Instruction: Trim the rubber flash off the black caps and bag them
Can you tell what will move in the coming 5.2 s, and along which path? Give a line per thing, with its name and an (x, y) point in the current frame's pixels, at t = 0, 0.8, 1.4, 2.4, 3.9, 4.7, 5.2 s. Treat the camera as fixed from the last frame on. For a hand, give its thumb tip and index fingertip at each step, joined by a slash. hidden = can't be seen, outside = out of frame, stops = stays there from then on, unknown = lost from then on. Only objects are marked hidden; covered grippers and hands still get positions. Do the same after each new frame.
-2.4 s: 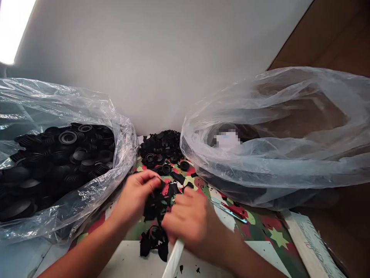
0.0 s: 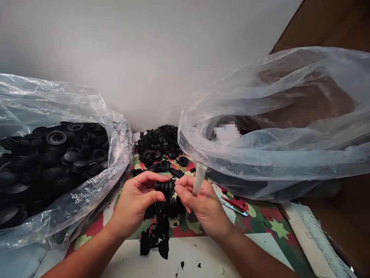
white-handled trimming knife: (198, 182) (209, 225) (204, 228) (218, 197) (225, 191) (233, 187) (222, 193)
black ribbed rubber cap: (165, 188) (161, 192) (158, 193) (160, 184) hidden hidden hidden
black ribbed rubber cap: hidden hidden hidden (182, 202) (182, 202) (191, 192) (163, 183)
left hand: (170, 194)/(166, 182) (162, 189)/(162, 192) (158, 191)/(161, 195) (161, 183)/(164, 177) (46, 139)/(32, 153) (200, 196)/(196, 189) (165, 179)/(158, 177)
right hand: (173, 186)/(175, 195) (174, 197)/(171, 199) (170, 198)/(166, 207) (181, 176)/(179, 180) (193, 167)/(191, 170) (206, 159)/(199, 166) (189, 168)/(189, 169)

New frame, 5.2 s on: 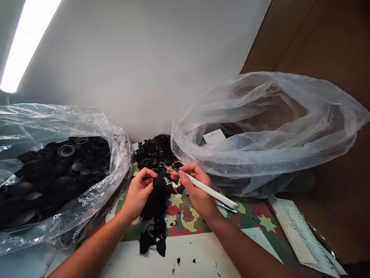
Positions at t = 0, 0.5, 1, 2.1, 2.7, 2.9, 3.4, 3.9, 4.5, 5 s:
white-handled trimming knife: (207, 190) (198, 197) (171, 199) (169, 226) (174, 204) (185, 198) (165, 219) (175, 202) (177, 210) (178, 182)
black ribbed rubber cap: (160, 186) (161, 189) (159, 188) (160, 193) (153, 179) (159, 181) (160, 190) (161, 190) (161, 191) (166, 202)
left hand: (161, 181)/(154, 180) (158, 181)/(150, 184) (160, 190)/(162, 179) (157, 180)/(157, 188) (153, 177)/(156, 172) (156, 180)/(158, 173) (158, 178)/(162, 181) (161, 191)/(165, 179) (155, 188)/(160, 187) (156, 199)/(166, 202)
right hand: (179, 170)/(180, 172) (174, 177)/(171, 185) (163, 189)/(165, 191) (170, 202)/(169, 210) (167, 190)/(171, 201) (169, 183)/(171, 185) (168, 191)/(164, 200) (166, 189)/(167, 193) (165, 188)/(160, 185) (177, 177)/(175, 184)

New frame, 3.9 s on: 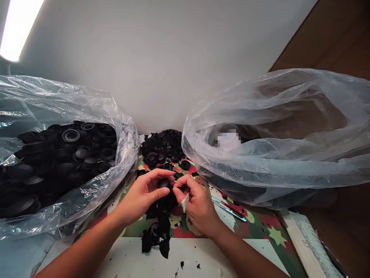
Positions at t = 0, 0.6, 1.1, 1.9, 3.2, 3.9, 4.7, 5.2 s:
white-handled trimming knife: (184, 202) (188, 211) (187, 180) (174, 216) (175, 196) (198, 188) (177, 223) (189, 214)
black ribbed rubber cap: (169, 187) (168, 188) (173, 202) (168, 193) (172, 187) (170, 188) (172, 190) (157, 179)
left hand: (171, 189)/(175, 176) (163, 185)/(169, 184) (165, 196)/(176, 201) (167, 192)/(162, 192) (163, 192)/(165, 201) (168, 188)/(158, 185) (162, 190)/(165, 201) (160, 181)/(148, 178)
right hand: (175, 187)/(177, 192) (175, 186)/(169, 183) (186, 175)/(183, 182) (176, 187)/(171, 192) (184, 180)/(179, 187) (181, 181)/(178, 184) (177, 194)/(176, 204) (178, 196)/(174, 200)

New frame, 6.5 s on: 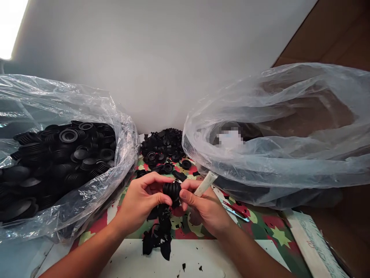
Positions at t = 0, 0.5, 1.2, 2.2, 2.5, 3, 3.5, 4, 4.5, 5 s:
white-handled trimming knife: (204, 185) (226, 189) (215, 224) (220, 212) (215, 216) (218, 196) (217, 217) (207, 230) (217, 212) (218, 187)
black ribbed rubber cap: (172, 191) (174, 190) (165, 193) (168, 192) (167, 192) (172, 191) (167, 194) (162, 195) (155, 228) hidden
left hand: (175, 198)/(174, 184) (170, 190)/(170, 188) (168, 191)/(170, 193) (169, 190)/(168, 192) (167, 189)/(167, 192) (167, 188)/(167, 190) (167, 188)/(168, 191) (167, 192)/(168, 195) (144, 207)/(153, 208) (107, 150)/(114, 152)
right hand: (179, 189)/(180, 200) (214, 175)/(185, 184) (179, 198)/(175, 203) (179, 195)/(180, 202) (178, 196)/(179, 203) (187, 178)/(188, 186) (181, 197)/(182, 206) (178, 200)/(170, 204) (185, 190)/(185, 197) (189, 176)/(195, 185)

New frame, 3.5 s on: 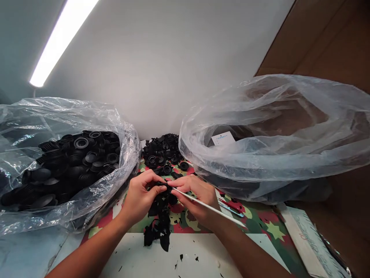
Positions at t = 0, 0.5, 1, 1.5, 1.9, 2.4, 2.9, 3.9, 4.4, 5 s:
white-handled trimming knife: (205, 205) (197, 217) (207, 203) (209, 183) (209, 182) (168, 200) (174, 213) (171, 232) (181, 214) (175, 199)
black ribbed rubber cap: (165, 189) (161, 191) (153, 214) hidden hidden hidden hidden hidden hidden hidden
black ribbed rubber cap: hidden hidden (173, 194) (173, 194) (175, 190) (162, 183) (164, 187) (167, 185) (165, 183) (167, 187)
left hand: (164, 184)/(165, 187) (165, 188)/(165, 191) (144, 197)/(151, 198) (114, 153)/(119, 155) (174, 194)/(175, 190) (167, 186)/(167, 181) (169, 192)/(172, 186) (170, 178)/(166, 185) (166, 177)/(163, 179) (171, 186)/(173, 188)
right hand: (175, 191)/(176, 197) (173, 193)/(167, 196) (179, 185)/(180, 192) (183, 173)/(189, 182) (185, 173)/(187, 179) (170, 184)/(170, 187) (169, 189)/(171, 190) (170, 189)/(179, 209) (174, 187)/(180, 203) (176, 180)/(173, 186)

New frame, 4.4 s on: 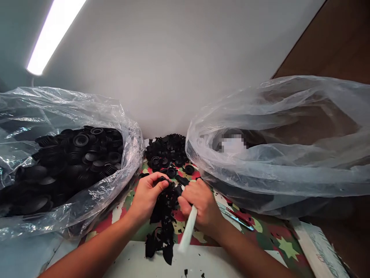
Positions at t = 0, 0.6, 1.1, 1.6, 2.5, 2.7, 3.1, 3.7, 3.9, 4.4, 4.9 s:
white-handled trimming knife: (189, 225) (183, 208) (198, 201) (183, 199) (202, 178) (205, 177) (192, 202) (178, 192) (170, 197) (174, 227) (177, 267)
black ribbed rubber cap: (173, 190) (175, 194) (174, 194) (175, 192) (176, 188) (176, 188) (180, 182) (177, 187) (174, 189) (178, 194) (177, 194)
left hand: (174, 182)/(169, 184) (179, 192)/(180, 195) (178, 194)/(179, 198) (178, 195)/(181, 201) (179, 185)/(176, 187) (178, 183)/(179, 185) (177, 186)/(174, 178) (171, 192)/(182, 176) (171, 193)/(179, 187) (172, 193)/(173, 201) (164, 166)/(161, 174)
right hand: (182, 194)/(188, 212) (184, 186)/(180, 192) (180, 190)/(175, 192) (183, 188)/(180, 193) (177, 188)/(180, 195) (179, 187)/(183, 197) (179, 190)/(182, 203) (181, 187)/(178, 189) (183, 188)/(180, 198) (177, 201)/(183, 215) (173, 217)/(178, 234)

